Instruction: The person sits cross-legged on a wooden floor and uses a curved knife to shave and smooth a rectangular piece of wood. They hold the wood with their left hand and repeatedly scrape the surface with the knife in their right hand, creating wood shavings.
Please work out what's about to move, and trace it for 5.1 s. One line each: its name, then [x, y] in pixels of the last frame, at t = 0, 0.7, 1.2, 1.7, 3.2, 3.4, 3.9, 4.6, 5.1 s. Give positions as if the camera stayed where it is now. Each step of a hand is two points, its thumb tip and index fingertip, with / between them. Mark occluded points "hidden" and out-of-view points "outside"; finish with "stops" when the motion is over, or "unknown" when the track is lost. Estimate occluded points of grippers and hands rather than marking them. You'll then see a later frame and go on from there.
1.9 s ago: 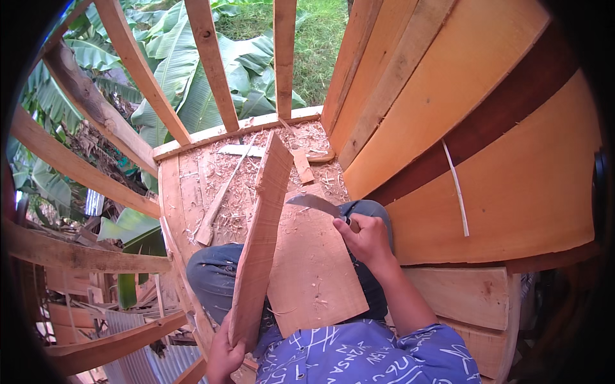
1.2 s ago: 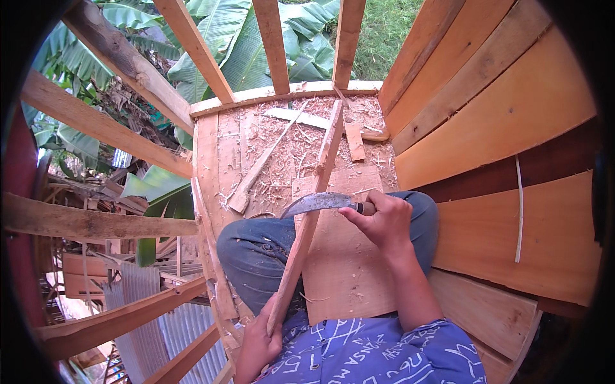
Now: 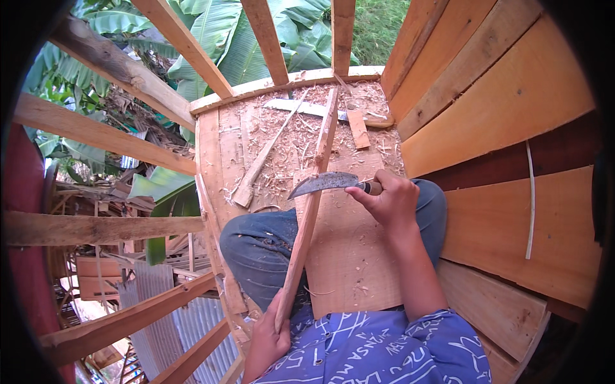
curved knife with wooden handle: [338, 180] [345, 169] [345, 189] [316, 245] [334, 203] [353, 178] [334, 198] [386, 160] [361, 167]
notched wooden plank: [310, 209] [310, 209] [305, 208] [304, 205] [295, 212] stops
left hand: [285, 322]/[279, 290] [286, 323]/[279, 289] [280, 321]/[272, 290] [275, 320]/[267, 288] [274, 320]/[262, 289] [275, 319]/[262, 288] stops
right hand: [343, 190]/[380, 192] [349, 180]/[385, 185] [373, 219]/[364, 215] [348, 247]/[341, 230] [364, 217]/[360, 206] [368, 209]/[364, 198] [360, 211]/[357, 202] [398, 185]/[384, 201] [366, 212]/[359, 211]

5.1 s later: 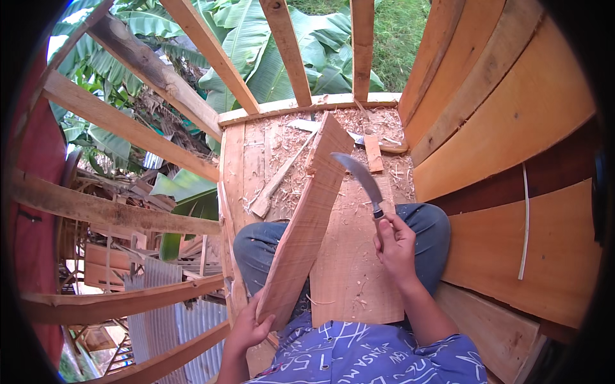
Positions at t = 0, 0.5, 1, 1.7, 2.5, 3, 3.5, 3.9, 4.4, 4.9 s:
curved knife with wooden handle: [370, 187] [329, 231] [346, 214] [358, 201] [356, 201] [354, 207] [359, 207] [357, 209] [389, 183] [315, 215]
right hand: [371, 229]/[365, 227] [355, 246]/[353, 240] [363, 241]/[368, 225] [372, 228]/[379, 212] [370, 230]/[376, 215] [369, 234]/[375, 218] [372, 234]/[381, 216] [371, 237]/[380, 219] [399, 213]/[401, 205] [334, 234]/[344, 231]

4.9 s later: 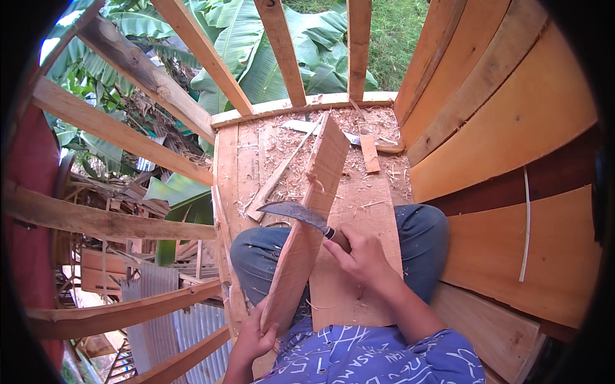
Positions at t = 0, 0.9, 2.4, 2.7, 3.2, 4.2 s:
curved knife with wooden handle: [312, 220] [320, 205] [321, 231] [314, 232] [340, 186] [355, 147]
left hand: [274, 325]/[269, 297] [270, 323]/[262, 295] [279, 329]/[271, 300] [282, 330]/[274, 303] stops
right hand: [332, 239]/[342, 236] [352, 204]/[363, 207] [335, 243]/[363, 241] [330, 239]/[360, 237] [351, 195]/[379, 202] [364, 165]/[374, 188]

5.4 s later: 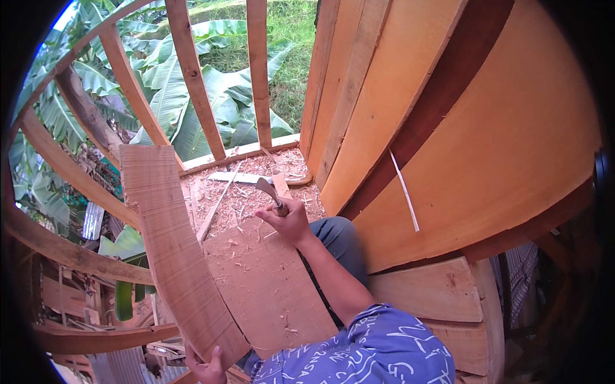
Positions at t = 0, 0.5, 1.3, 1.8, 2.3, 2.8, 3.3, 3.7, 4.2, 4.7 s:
curved knife with wooden handle: [272, 194] [288, 201] [280, 258] [287, 250] [286, 242] [286, 229] [284, 213] [282, 212] [270, 225] [273, 213]
notched wooden plank: [175, 254] [208, 242] [269, 244] [271, 255] [271, 252] [268, 250] [264, 249] [262, 249] stops
left hand: [216, 349]/[189, 330] [220, 342]/[203, 318] [247, 338]/[235, 307] [253, 332]/[245, 302] [255, 333]/[246, 300] [257, 333]/[245, 298] [256, 332]/[243, 298] [255, 332]/[242, 297] [252, 311]/[237, 313] [249, 306]/[239, 311]
right hand: [259, 213]/[272, 217] [284, 208]/[292, 215] [286, 258]/[301, 261] [302, 258]/[309, 260] [306, 244]/[311, 248] [303, 233]/[310, 234] [301, 222]/[305, 223] [296, 222]/[303, 221] [291, 230]/[290, 236] [286, 228]/[289, 226]

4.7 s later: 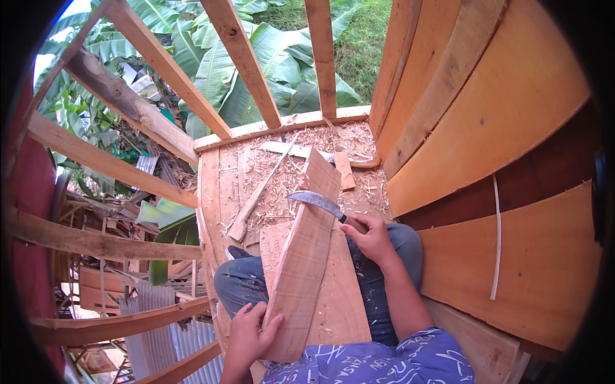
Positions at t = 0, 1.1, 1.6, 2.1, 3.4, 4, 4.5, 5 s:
curved knife with wooden handle: [329, 206] [324, 208] [315, 231] [325, 207] [358, 185] [315, 217] [327, 203] [322, 218]
left hand: [282, 317]/[269, 318] [269, 321]/[259, 320] [268, 321]/[261, 318] [271, 321]/[262, 318] [274, 320]/[266, 315] stops
right hand: [342, 229]/[345, 224] [340, 226]/[343, 227] [332, 245]/[336, 235] [338, 229]/[344, 225] [358, 203]/[351, 216] [343, 220]/[330, 229] [346, 219]/[336, 226] [342, 229]/[334, 237]

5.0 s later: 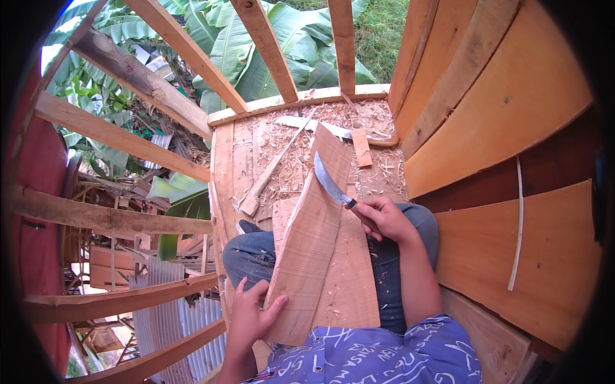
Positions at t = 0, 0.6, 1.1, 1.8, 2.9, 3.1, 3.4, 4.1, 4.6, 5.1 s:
curved knife with wooden handle: [337, 193] [332, 198] [331, 199] [339, 189] [337, 200] [352, 179] [361, 178] [350, 195] [351, 193] [362, 188]
left hand: [287, 299]/[276, 295] [285, 301]/[277, 295] [286, 303]/[277, 296] [290, 299]/[281, 294] [292, 298]/[282, 295] [292, 299]/[279, 296] [269, 298]/[257, 293] [267, 299]/[254, 293] [267, 299]/[255, 293] [271, 299]/[260, 294]
right hand: [358, 206]/[349, 213] [354, 212]/[344, 216] [354, 215]/[342, 215] [356, 207]/[349, 203] [356, 215]/[347, 209] [365, 203]/[356, 197] [373, 202]/[370, 191] [365, 213]/[361, 204] [362, 212]/[356, 207] [369, 209]/[356, 215]

